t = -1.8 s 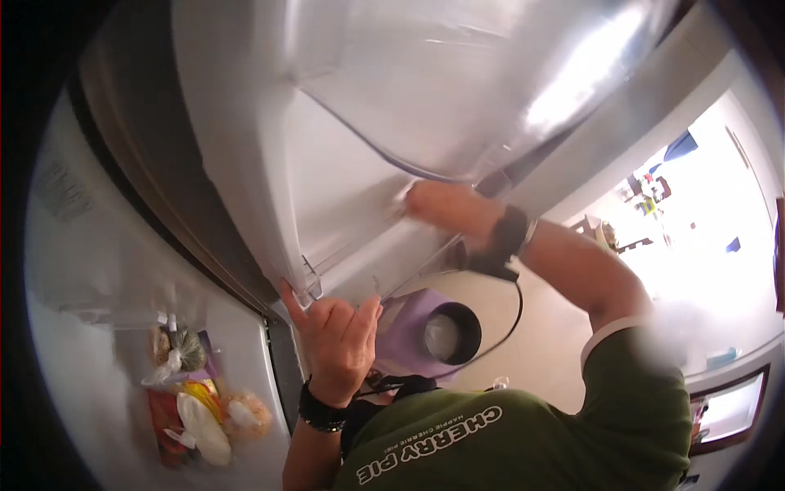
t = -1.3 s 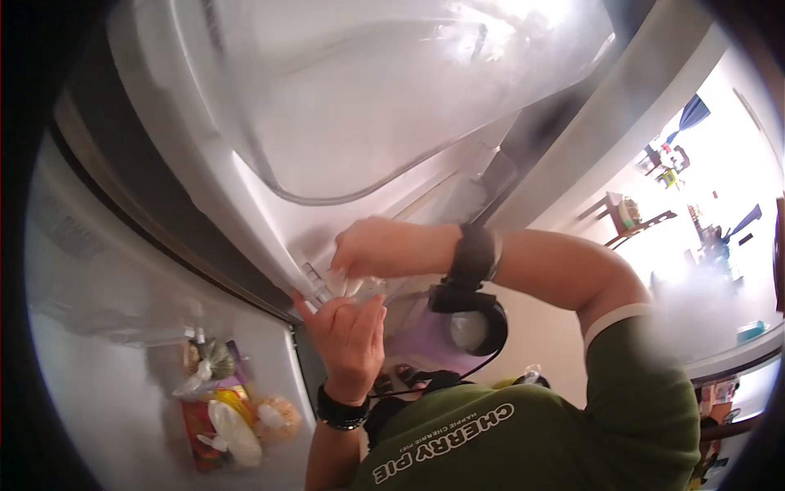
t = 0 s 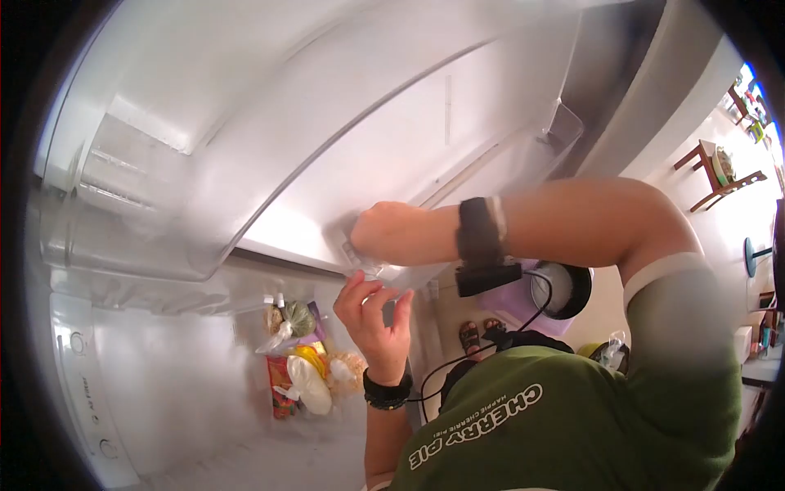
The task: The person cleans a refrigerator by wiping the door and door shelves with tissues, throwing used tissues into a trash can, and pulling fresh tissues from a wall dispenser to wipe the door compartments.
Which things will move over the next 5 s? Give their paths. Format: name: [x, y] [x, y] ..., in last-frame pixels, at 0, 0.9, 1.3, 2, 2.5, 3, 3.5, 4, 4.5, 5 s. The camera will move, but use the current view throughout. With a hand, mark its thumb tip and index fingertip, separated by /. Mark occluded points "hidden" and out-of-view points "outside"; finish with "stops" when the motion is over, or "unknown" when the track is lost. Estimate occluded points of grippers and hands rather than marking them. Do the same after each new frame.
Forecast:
crumpled white tissue: [365, 260] [349, 243] [339, 244] [361, 245] [381, 278] [475, 213] [509, 148] [468, 187] [454, 199] [398, 235]
right hand: [382, 247]/[383, 243] [354, 242]/[350, 240] [352, 240]/[340, 241] [400, 251]/[388, 246] [407, 274]/[386, 289] [486, 184]/[469, 185] [519, 130]/[513, 127] [475, 179]/[467, 167] [480, 171]/[479, 167] [408, 237]/[413, 226]

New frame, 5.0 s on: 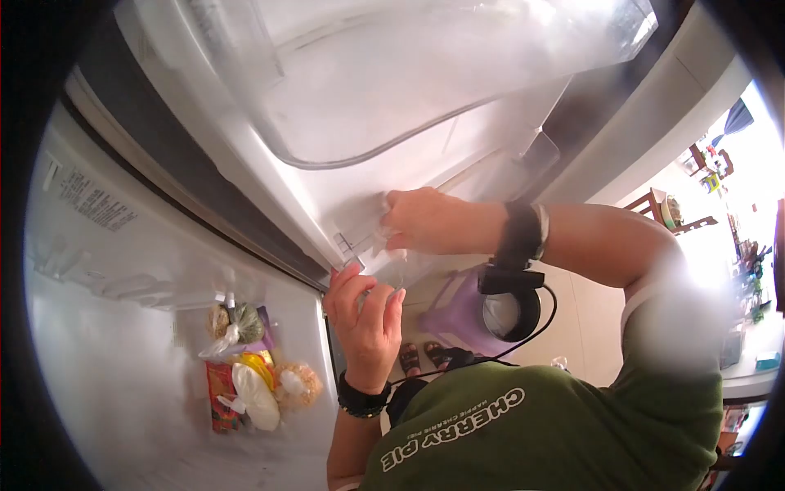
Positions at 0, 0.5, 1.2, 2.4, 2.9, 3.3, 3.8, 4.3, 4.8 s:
crumpled white tissue: [386, 239] hidden hidden hidden hidden hidden [444, 197] [622, 271] [622, 405]
left hand: [398, 293]/[389, 292] [399, 291]/[388, 288] [398, 290]/[388, 287] [401, 287]/[390, 287] [397, 292]/[382, 291] [397, 293]/[382, 292] [394, 296]/[388, 292] [407, 309]/[394, 290] [574, 348]/[586, 340]
right hand: [396, 242]/[400, 233] [388, 290]/[398, 276] [388, 283]/[400, 272] [420, 258]/[424, 256] [426, 253]/[418, 256] [424, 246]/[427, 244] [442, 182]/[422, 198] [627, 271]/[612, 261] [628, 402]/[624, 399]

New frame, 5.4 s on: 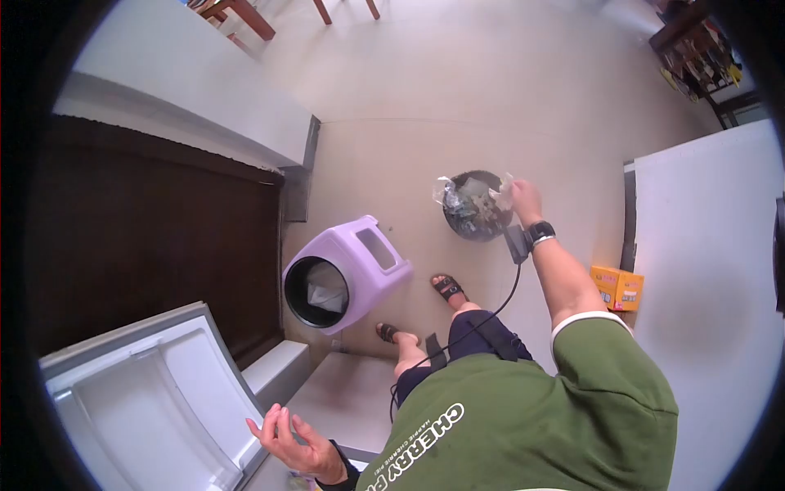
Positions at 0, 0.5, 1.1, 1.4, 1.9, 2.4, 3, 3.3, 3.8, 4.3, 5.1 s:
crumpled white tissue: [503, 194] [512, 188] [430, 216] [211, 421] outside [150, 410] [198, 434] [187, 437] [215, 461] [228, 472] [226, 470]
left hand: [289, 419]/[284, 412] [303, 424]/[291, 421] [298, 403]/[265, 393] [231, 442]/[208, 409] outside/[184, 485] [203, 483]/[188, 479] [220, 480]/[201, 480] [221, 480]/[203, 482] stops
right hand: [512, 185]/[510, 185] [525, 174]/[521, 176] [445, 177]/[432, 181] [183, 413]/[179, 406] [195, 490]/outside [150, 409]/[148, 407] [194, 433]/[195, 427] [186, 439]/[189, 435] [212, 461]/[210, 453] [225, 476]/[223, 468] [224, 470]/[223, 469]

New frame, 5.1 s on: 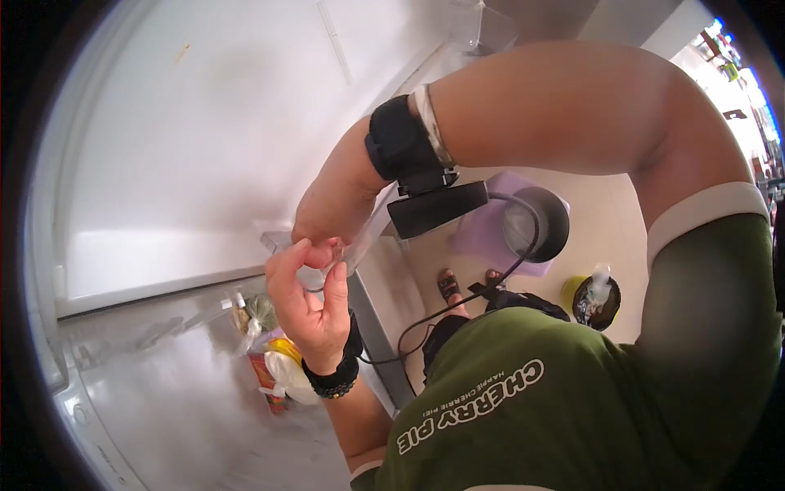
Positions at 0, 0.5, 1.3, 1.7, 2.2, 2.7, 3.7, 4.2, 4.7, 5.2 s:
crumpled white tissue: [341, 252] [343, 247] [333, 247] [327, 243] [329, 225] [332, 255] [298, 185] [329, 225] [533, 234] [650, 327]
left hand: [341, 263]/[309, 242] [334, 259]/[291, 239] [335, 257]/[281, 237] [338, 255]/[281, 238] [341, 264]/[283, 243] [340, 268]/[285, 245] [322, 271]/[264, 249] [323, 256]/[288, 216] [522, 268]/[542, 241] [577, 307]/[597, 282]
right hand: [343, 249]/[331, 242] [335, 248]/[340, 231] [326, 250]/[336, 238] [321, 244]/[330, 243] [322, 228]/[330, 232] [324, 272]/[344, 250] [295, 160]/[285, 184] [332, 198]/[299, 220] [542, 229]/[524, 214] [658, 330]/[654, 316]

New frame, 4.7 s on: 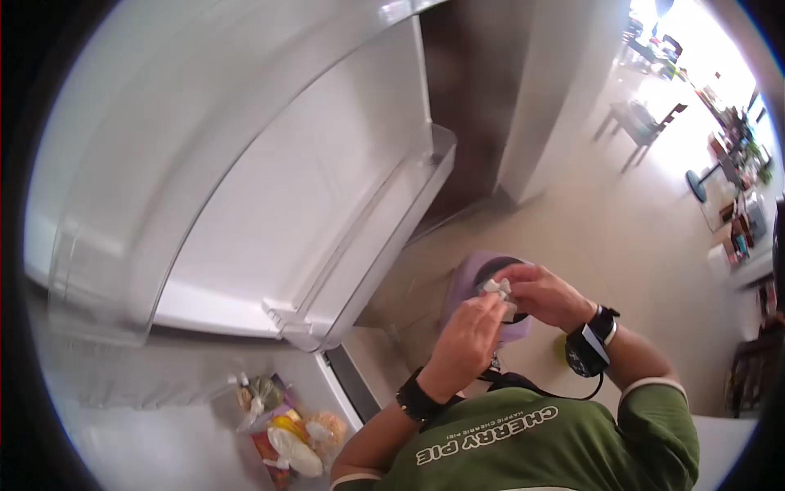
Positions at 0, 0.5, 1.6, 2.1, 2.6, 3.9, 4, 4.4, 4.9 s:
crumpled white tissue: [498, 296] [635, 349] hidden hidden hidden hidden hidden hidden hidden
left hand: [493, 325]/[504, 300] [553, 349]/[568, 323] [609, 355]/[627, 331] [609, 361]/[615, 337] [631, 309]/[628, 294] [709, 201]/[702, 196] [715, 199]/[710, 193] [715, 182]/[709, 178] [721, 167]/[718, 166]
right hand: [506, 290]/[490, 281] [643, 349]/[636, 338] [614, 448]/[613, 449] [632, 470]/[628, 470] [675, 428]/[671, 428] [772, 248]/[770, 248] [773, 246]/[771, 246] [777, 229]/[777, 234] unknown

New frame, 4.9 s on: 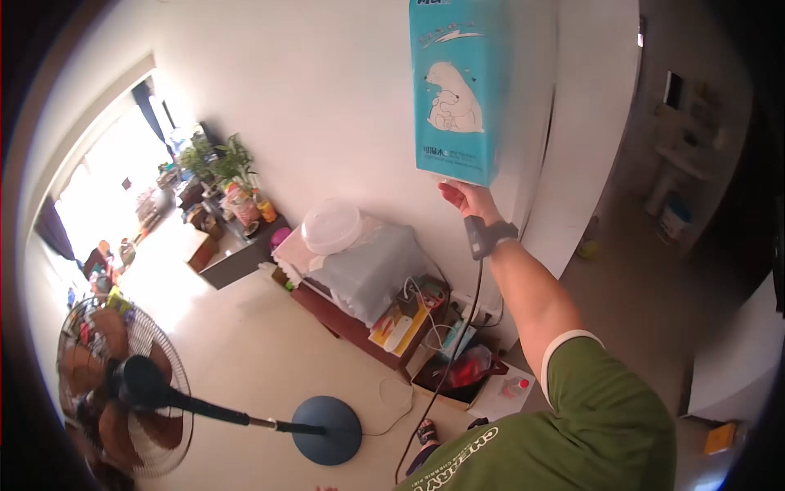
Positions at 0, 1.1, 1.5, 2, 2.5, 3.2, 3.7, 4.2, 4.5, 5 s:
smooth white tissue sheet: [446, 182] [370, 362] [351, 372] [478, 337] [639, 476] hidden hidden hidden hidden hidden
smooth white tissue sheet: hidden [460, 196] [452, 215] hidden hidden hidden hidden hidden hidden hidden
left hand: [323, 487]/[317, 485] [368, 367]/[372, 361] [353, 380]/[356, 372] [455, 377]/[464, 357] [601, 480]/[617, 464] [716, 444]/[713, 445] unknown
right hand: [453, 178]/[451, 170] [457, 234]/[460, 231] [454, 247]/[453, 241] [494, 360]/[484, 344] outside/[620, 475] outside outside unknown

